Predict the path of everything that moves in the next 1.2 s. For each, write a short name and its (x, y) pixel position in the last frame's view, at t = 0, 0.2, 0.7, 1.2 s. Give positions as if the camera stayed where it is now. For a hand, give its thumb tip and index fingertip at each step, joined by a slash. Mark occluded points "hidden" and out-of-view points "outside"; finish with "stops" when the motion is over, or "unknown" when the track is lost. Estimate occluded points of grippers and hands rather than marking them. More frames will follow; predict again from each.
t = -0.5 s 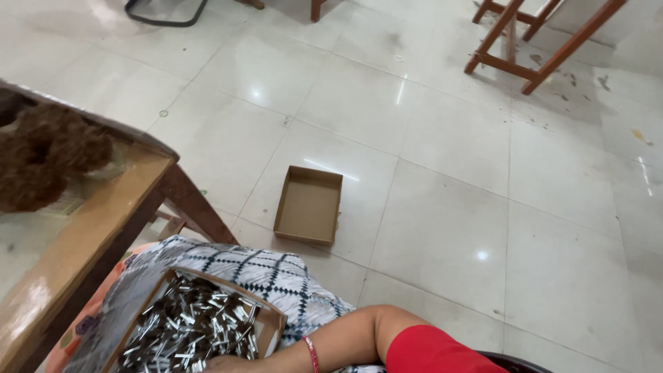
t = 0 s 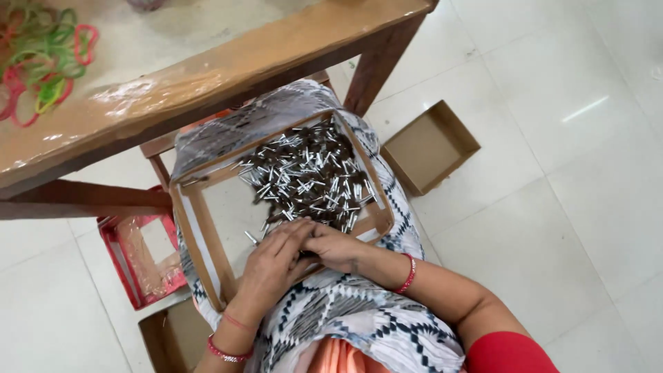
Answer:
small bunch of brown brush tips with metal ferrules: (305, 252) (299, 249) (325, 225) (342, 227)
left hand: (310, 264)/(310, 222) (304, 259)/(297, 223) (275, 203)/(271, 197) (302, 238)/(296, 227)
right hand: (293, 243)/(280, 236) (303, 241)/(298, 245) (324, 214)/(319, 218) (334, 207)/(329, 216)

